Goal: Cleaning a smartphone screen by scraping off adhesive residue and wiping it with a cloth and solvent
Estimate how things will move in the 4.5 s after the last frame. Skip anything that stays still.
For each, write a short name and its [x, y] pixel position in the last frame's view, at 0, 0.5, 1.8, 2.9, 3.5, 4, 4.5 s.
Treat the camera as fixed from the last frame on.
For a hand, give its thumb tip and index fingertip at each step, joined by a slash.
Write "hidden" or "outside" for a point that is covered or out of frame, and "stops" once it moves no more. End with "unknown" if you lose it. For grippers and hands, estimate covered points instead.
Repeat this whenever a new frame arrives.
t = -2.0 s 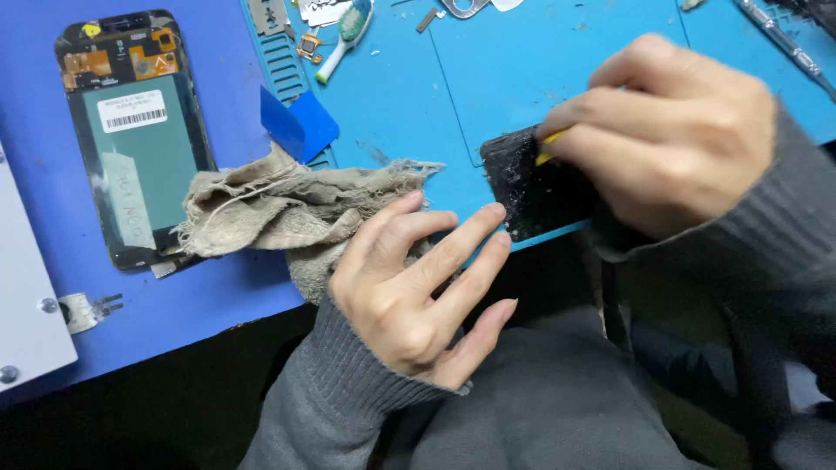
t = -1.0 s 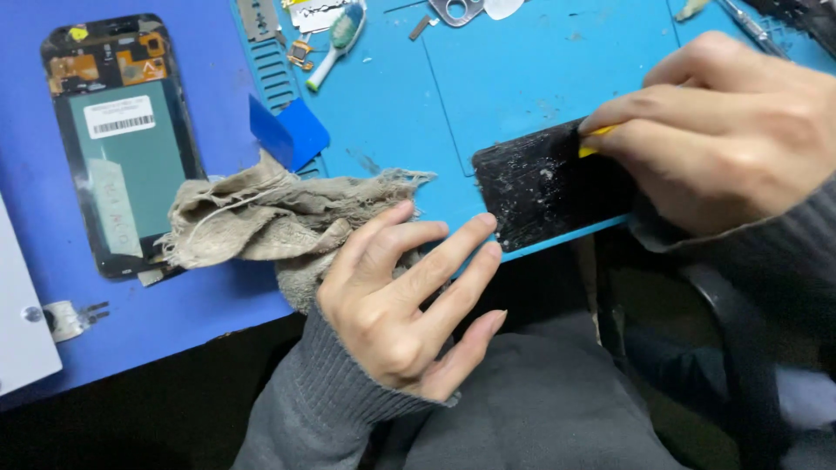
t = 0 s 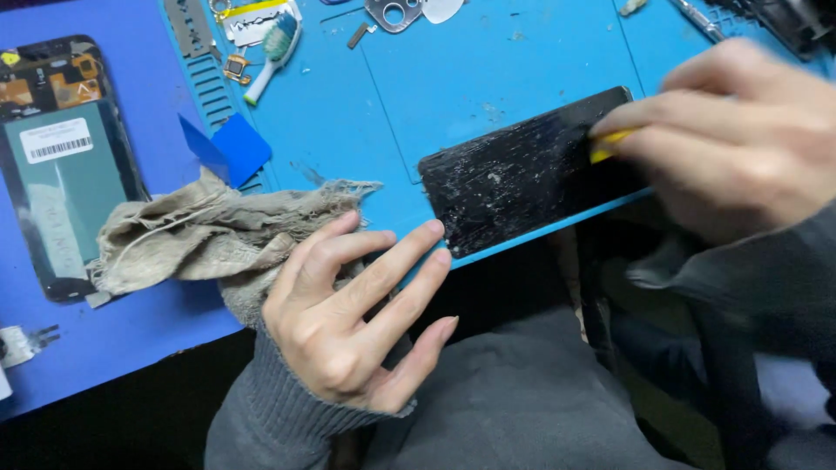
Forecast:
yellow plastic scraper sheet: [609, 144] [668, 162] [797, 95] [571, 95] [780, 50] [707, 34] [652, 13]
left hand: [449, 316]/[446, 258] [452, 311]/[449, 255] [457, 300]/[456, 252] [443, 294]/[441, 247] [450, 309]/[446, 256] [449, 321]/[443, 275] [367, 426]/[389, 352]
right hand: [638, 158]/[611, 137] [673, 176]/[662, 165] [736, 154]/[738, 127] [630, 134]/[610, 108] [774, 103]/[750, 69] [723, 73]/[737, 23] [766, 110]/[748, 143]

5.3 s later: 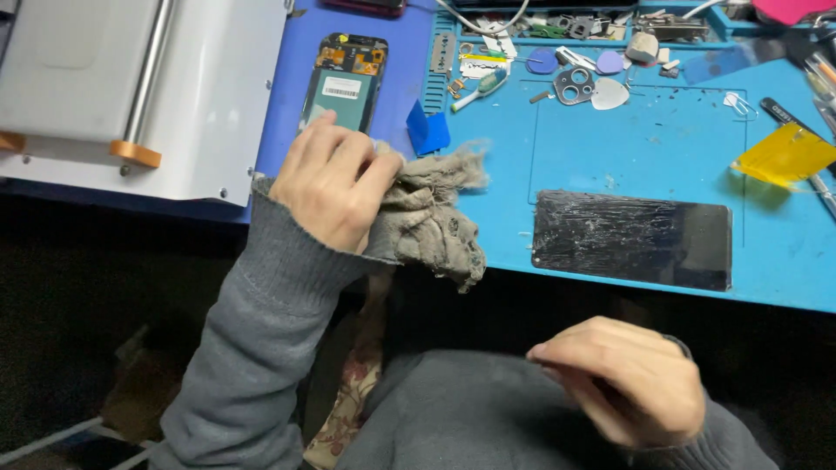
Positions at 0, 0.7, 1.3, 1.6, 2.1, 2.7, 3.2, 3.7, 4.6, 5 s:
frayed grey cloth: [425, 211] [436, 314] [416, 331] [393, 329] [356, 326] [411, 349] [381, 350] [422, 333] [369, 337] [435, 349]
left hand: [356, 164]/[392, 157] [364, 301]/[387, 259] [381, 367]/[383, 287] [362, 338]/[353, 324] [281, 305]/[286, 302] outside/[427, 455] outside/[418, 455] [384, 373]/[383, 374] [344, 349]/[359, 332] [396, 356]/[398, 331]
right hand: [550, 364]/[533, 354] [467, 291]/[473, 292] [430, 306]/[445, 315] [452, 320]/[452, 292] [396, 353]/[389, 290] [398, 341]/[348, 343] [387, 354]/[371, 315] [452, 375]/[432, 303] [442, 341]/[439, 333] [496, 319]/[466, 299]

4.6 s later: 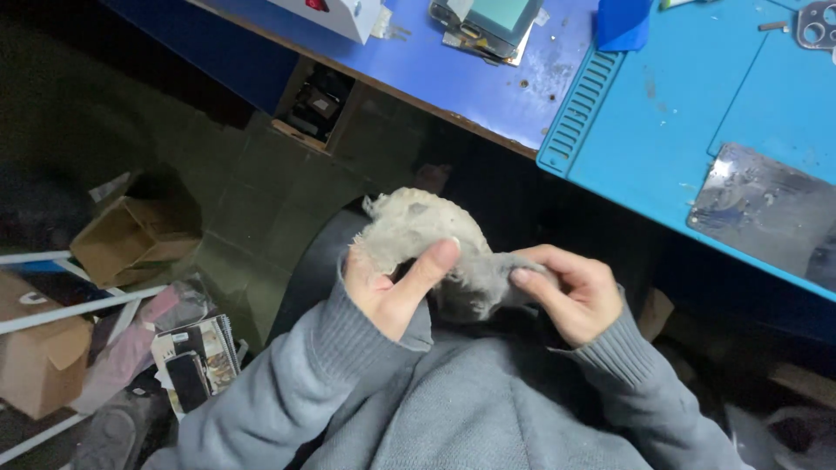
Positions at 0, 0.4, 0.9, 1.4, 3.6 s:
frayed grey cloth: [441, 248] [496, 282] [492, 282] [493, 281] [410, 166]
left hand: [454, 250]/[463, 237] [469, 276]/[468, 251] [491, 314]/[414, 210] [465, 294]/[457, 295] [379, 156]/[409, 158]
right hand: [515, 275]/[509, 267] [591, 269]/[538, 241] [536, 297]/[536, 265] [537, 293]/[519, 281] [621, 132]/[590, 130]

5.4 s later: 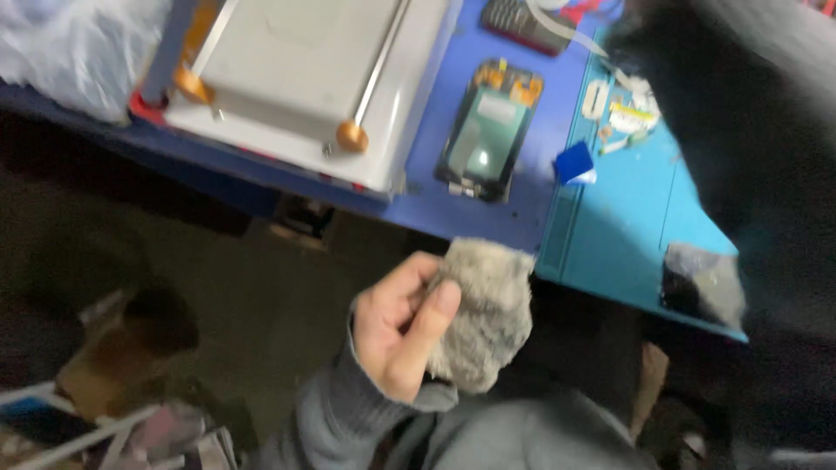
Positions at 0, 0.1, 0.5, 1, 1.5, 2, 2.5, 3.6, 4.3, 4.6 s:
frayed grey cloth: [481, 313] [499, 322] [587, 356] [691, 424] [769, 403] [765, 340] [724, 323] [692, 276] stops
left hand: [451, 291]/[457, 304] [466, 294]/[477, 298] [589, 315]/[576, 329] [652, 402]/[633, 362] [745, 446]/[751, 448] [705, 311]/[694, 308] [696, 305]/[695, 304] [675, 295]/[669, 312] stops

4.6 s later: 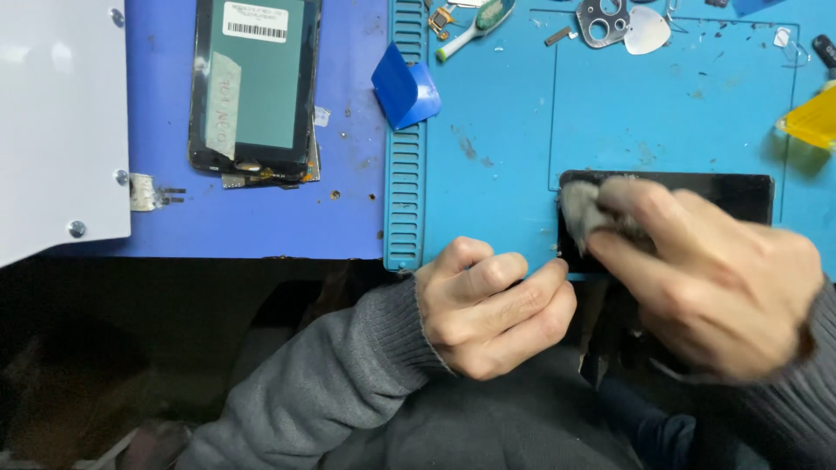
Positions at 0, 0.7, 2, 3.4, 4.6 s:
frayed grey cloth: [588, 213] [592, 194] [608, 199] [684, 211] [669, 210]
left hand: [550, 286]/[558, 293] [552, 281]/[554, 294] [557, 282]/[560, 292] [583, 293]/[577, 289] [583, 294]/[583, 288]
right hand: [647, 245]/[593, 235] [661, 209]/[594, 210] [680, 222]/[609, 214] [745, 250]/[686, 221] [692, 225]/[671, 205]

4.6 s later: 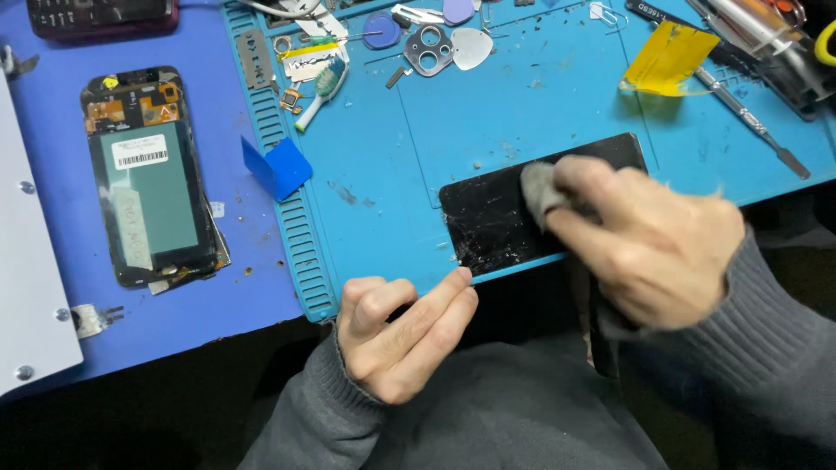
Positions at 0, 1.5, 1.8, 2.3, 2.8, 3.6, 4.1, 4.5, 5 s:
frayed grey cloth: [546, 192] [621, 174] [632, 203] [642, 183] [641, 152] [630, 202] [658, 219] [635, 153] [623, 162]
right hand: [566, 201]/[550, 186] [641, 183]/[624, 175] [705, 250]/[645, 227] [685, 222]/[649, 199] [702, 163]/[663, 176] [701, 244]/[642, 222] [728, 259]/[672, 243] [695, 178]/[659, 176] [664, 182]/[642, 179]

